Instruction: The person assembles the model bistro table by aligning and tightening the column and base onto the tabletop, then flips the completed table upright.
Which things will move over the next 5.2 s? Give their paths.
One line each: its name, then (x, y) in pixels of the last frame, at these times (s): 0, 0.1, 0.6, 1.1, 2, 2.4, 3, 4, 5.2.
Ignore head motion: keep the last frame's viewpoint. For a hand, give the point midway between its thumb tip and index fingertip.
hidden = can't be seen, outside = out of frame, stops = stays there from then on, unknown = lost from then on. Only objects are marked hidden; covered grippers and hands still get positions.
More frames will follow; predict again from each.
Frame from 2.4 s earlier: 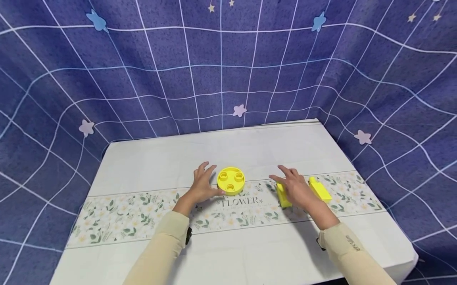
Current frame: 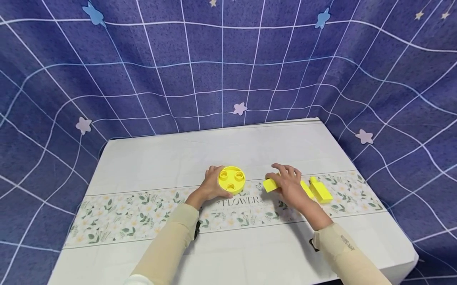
yellow square table leg: (271, 185) (269, 182) (251, 171) (239, 176) (230, 180) (228, 179) (228, 179) (232, 177) (234, 183)
right hand: (264, 183) (261, 181) (243, 171) (232, 174) (223, 179) (221, 178) (222, 175) (225, 170) (229, 182)

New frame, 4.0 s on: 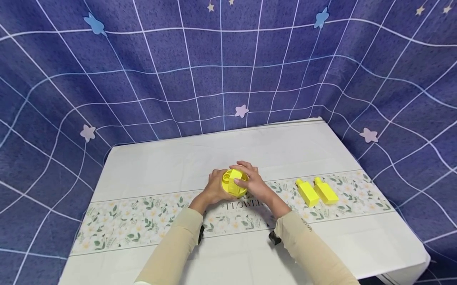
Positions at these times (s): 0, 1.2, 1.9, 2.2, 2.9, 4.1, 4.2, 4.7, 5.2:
right hand: (227, 173) (232, 185) (228, 186) (226, 185) (224, 177) (230, 179) (230, 180) (230, 180) (231, 185)

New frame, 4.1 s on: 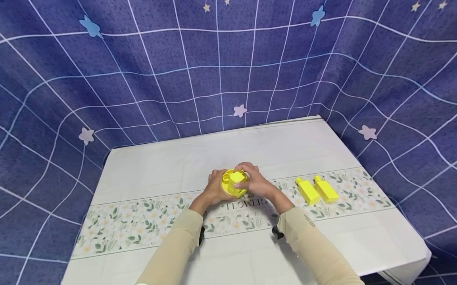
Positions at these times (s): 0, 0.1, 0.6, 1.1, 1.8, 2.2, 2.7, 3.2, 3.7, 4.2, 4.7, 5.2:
right hand: (229, 179) (230, 180) (230, 180) (231, 185) (227, 187) (227, 187) (243, 178) (274, 175) (305, 176) (308, 182) (301, 191) (295, 196)

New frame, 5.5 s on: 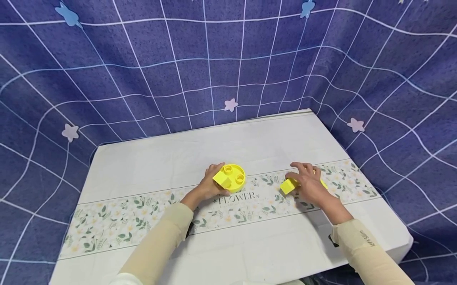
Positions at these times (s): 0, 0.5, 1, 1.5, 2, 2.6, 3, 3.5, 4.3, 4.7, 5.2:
yellow square table leg: (289, 186) (274, 168) (254, 164) (247, 167) (244, 170) (239, 171) (239, 169) (237, 168) (243, 170) (244, 172) (245, 174)
right hand: (286, 184) (268, 169) (249, 164) (242, 166) (238, 169) (235, 174) (235, 173) (230, 164) (235, 162) (236, 168) (240, 169)

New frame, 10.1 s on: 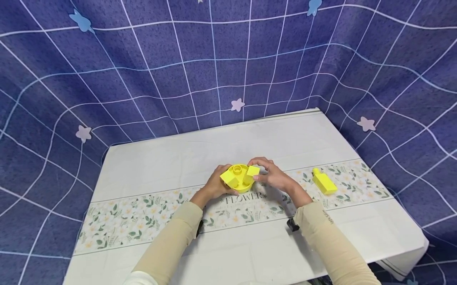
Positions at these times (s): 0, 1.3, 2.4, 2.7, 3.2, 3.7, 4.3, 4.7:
yellow square table leg: (229, 179) (230, 178) (230, 177) (229, 175) (229, 175) (230, 173) (230, 172) (233, 170)
yellow square table leg: (251, 174) (252, 176) (252, 177) (251, 179) (249, 179) (250, 181) stops
right hand: (246, 172) (296, 163) (321, 182) (320, 184) (320, 183) (320, 182) (322, 186) (323, 186)

